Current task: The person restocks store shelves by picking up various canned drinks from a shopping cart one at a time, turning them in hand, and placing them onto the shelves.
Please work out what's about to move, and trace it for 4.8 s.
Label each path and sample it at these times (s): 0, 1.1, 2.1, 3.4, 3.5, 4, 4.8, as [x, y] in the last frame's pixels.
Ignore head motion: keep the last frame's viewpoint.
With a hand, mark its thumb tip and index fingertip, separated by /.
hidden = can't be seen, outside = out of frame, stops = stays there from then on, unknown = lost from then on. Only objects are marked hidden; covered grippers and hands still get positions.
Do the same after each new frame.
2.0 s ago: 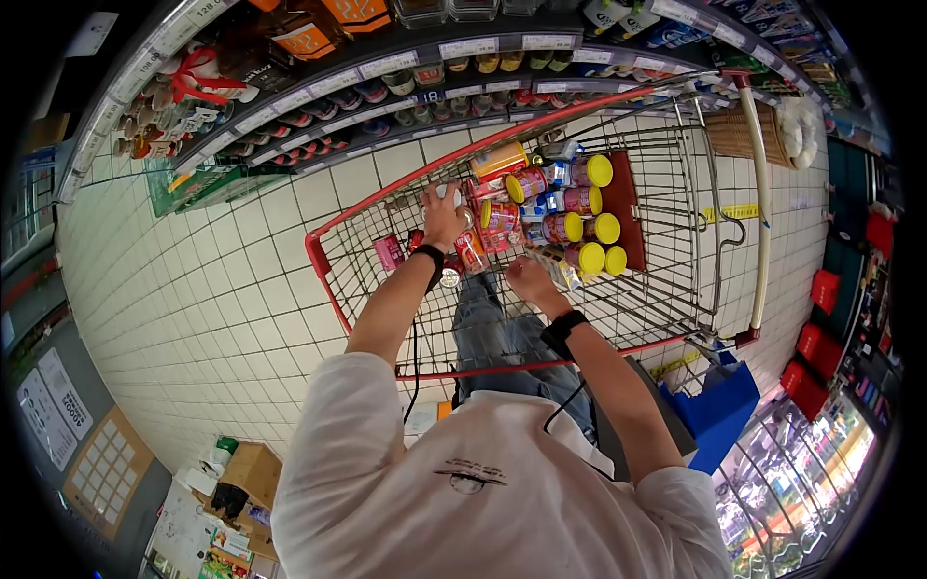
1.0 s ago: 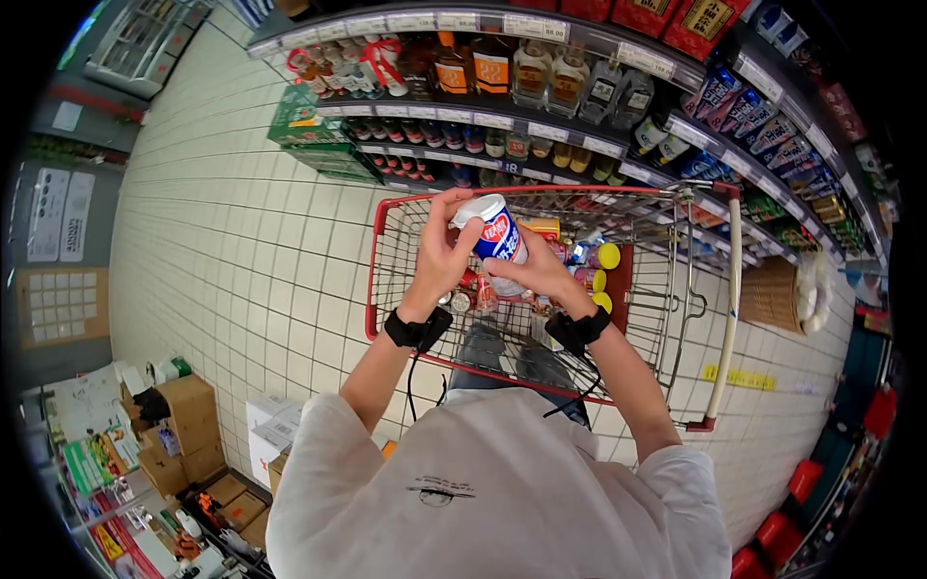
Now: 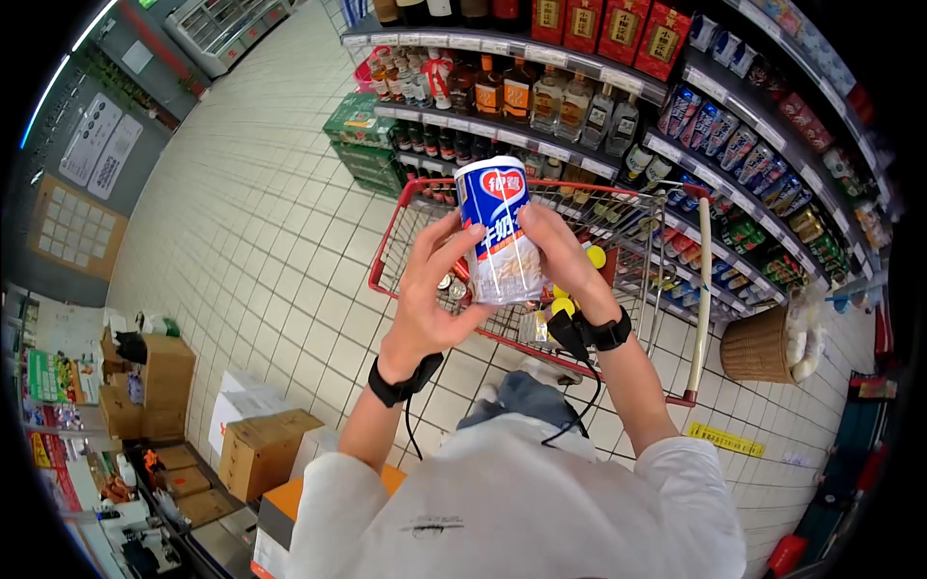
blue milk peanut can with white lid: [500, 232] [795, 405] [862, 330] hidden hidden hidden hidden
left hand: [493, 292]/[483, 224] [762, 438]/[790, 395] [846, 348]/[860, 305] unknown
right hand: [519, 205]/[489, 202] [821, 383]/[787, 370] [856, 358]/[868, 311] unknown

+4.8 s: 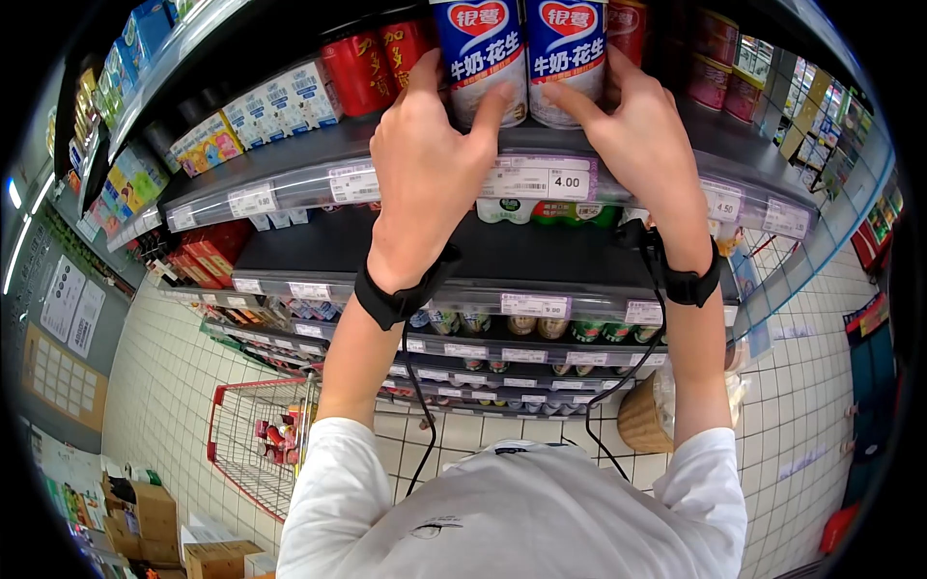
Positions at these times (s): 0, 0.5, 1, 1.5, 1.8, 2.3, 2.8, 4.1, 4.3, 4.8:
left hand: [501, 91]/[445, 58] [477, 113]/[421, 71] [392, 367]/[407, 400] [284, 520]/[304, 530] outside outside [236, 567]/outside [182, 531]/[187, 541] [179, 505]/[181, 513] [210, 459]/[208, 459]
right hand: [553, 85]/[578, 62] [639, 77]/[669, 36] [585, 307]/[615, 330] [376, 480]/[410, 476] [269, 522]/[306, 532] [224, 512]/[253, 527] [227, 461]/[248, 478] [194, 450]/[201, 461] [218, 438]/[222, 447] [246, 429]/[248, 436]

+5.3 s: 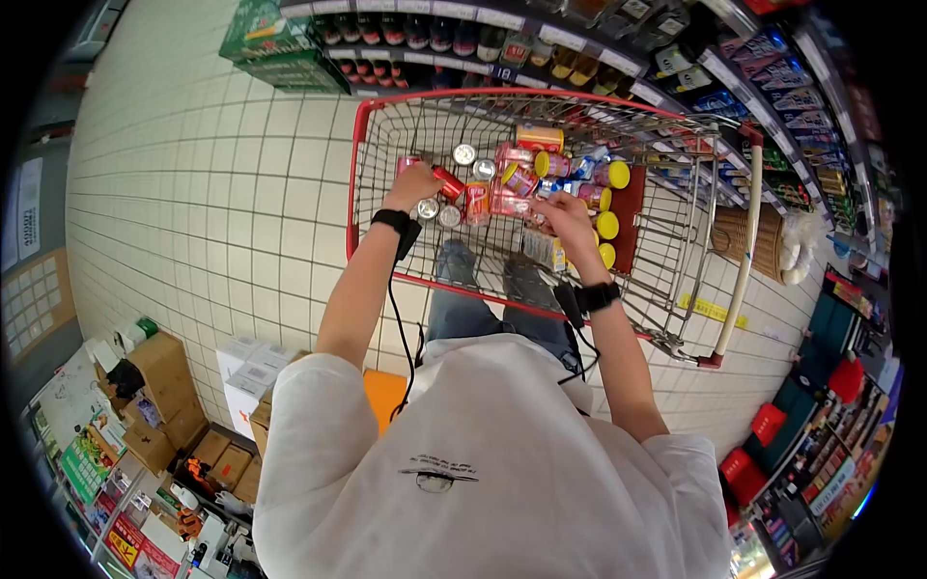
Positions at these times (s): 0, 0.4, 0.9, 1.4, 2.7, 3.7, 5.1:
red cartoon-face milk can: [427, 208] [427, 208] [425, 208] [437, 204] [599, 237] [705, 324] [673, 350]
left hand: [445, 178]/[429, 179] [424, 220]/[418, 190] [431, 223]/[437, 200] [433, 212]/[435, 184] [591, 287]/[560, 124] [670, 382]/[692, 226] [618, 352]/[646, 208]
right hand: [543, 198]/[555, 205] [481, 213]/[487, 219] [479, 237]/[488, 243] [488, 215]/[496, 219] [664, 291]/[617, 144] [648, 375]/[753, 309] [660, 420]/[717, 420]

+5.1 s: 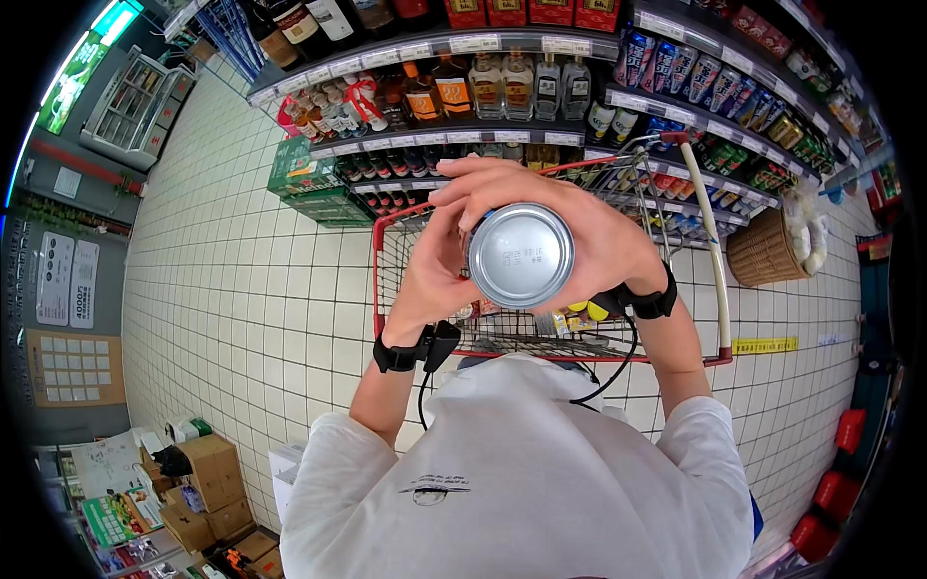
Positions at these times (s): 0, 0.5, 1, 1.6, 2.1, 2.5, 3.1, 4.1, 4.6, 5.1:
red cartoon-face milk can: [519, 253] [508, 247] [453, 232] [405, 247] [429, 314] [426, 315] [433, 320] stops
red cartoon-face milk can: [466, 309] [466, 309] [466, 309] [466, 309] [466, 309] [466, 309] [467, 305] [393, 223] [433, 222] [497, 231]
left hand: [509, 288]/[483, 190] [505, 284]/[470, 188] [466, 279]/[426, 196] [420, 260]/[400, 229] [439, 316]/[430, 312] [443, 322]/[426, 307] [474, 317]/[477, 298] [367, 208]/[402, 198] [380, 208]/[430, 177] [445, 209]/[497, 184]
right hand: [519, 296]/[464, 219] [504, 301]/[460, 211] [474, 283]/[439, 178] [478, 265]/[477, 227] [488, 275]/[496, 259] [485, 277]/[498, 267] [479, 272]/[492, 263] [409, 259]/[406, 194] [408, 268]/[412, 168] [463, 291]/[460, 158]

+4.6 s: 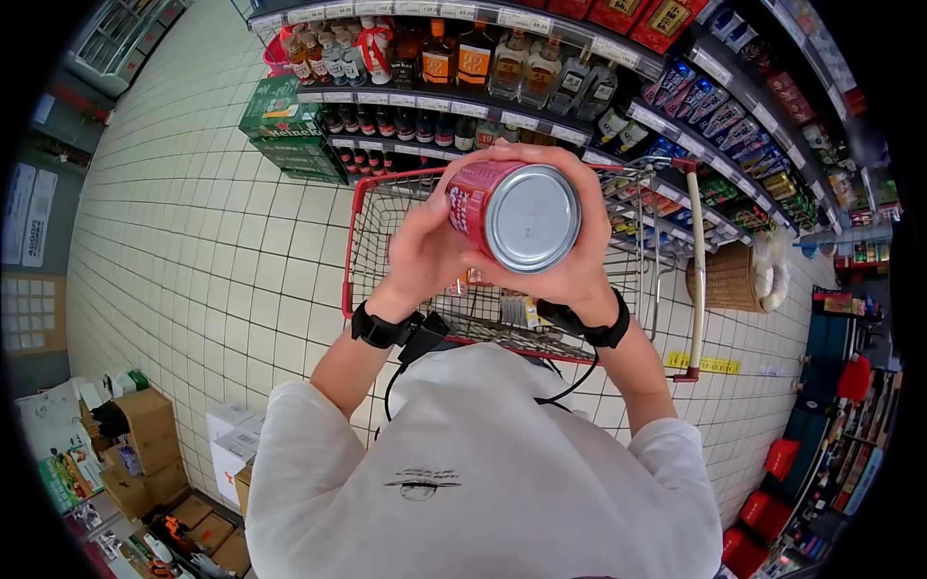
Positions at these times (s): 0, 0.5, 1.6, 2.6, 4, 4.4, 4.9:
red cartoon-face milk can: [514, 214] [583, 242] [599, 250] [570, 244] [435, 287] [428, 293] [421, 295]
left hand: [440, 180]/[493, 155] [520, 200]/[559, 181] [575, 265]/[539, 191] [555, 267]/[536, 176] [435, 293]/[423, 288] [428, 306]/[418, 290] [425, 270]/[405, 269]
right hand: [467, 261]/[521, 148] [538, 301]/[590, 159] [547, 282]/[609, 185] unknown

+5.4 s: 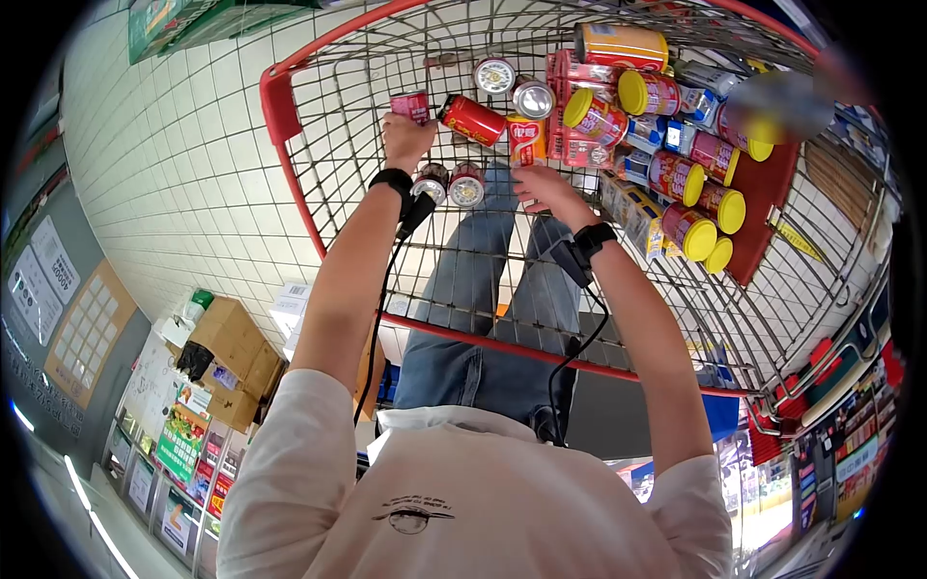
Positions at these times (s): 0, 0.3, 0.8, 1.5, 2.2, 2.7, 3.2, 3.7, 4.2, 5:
pinkish-red milk can: [410, 110] [413, 117] [471, 212] hidden hidden outside outside hidden outside [525, 230]
left hand: [434, 119]/[392, 114] [429, 127]/[389, 126] [498, 273]/[435, 189] unknown
right hand: [509, 165]/[514, 171] [498, 166]/[499, 171] [499, 196]/[472, 135] unknown

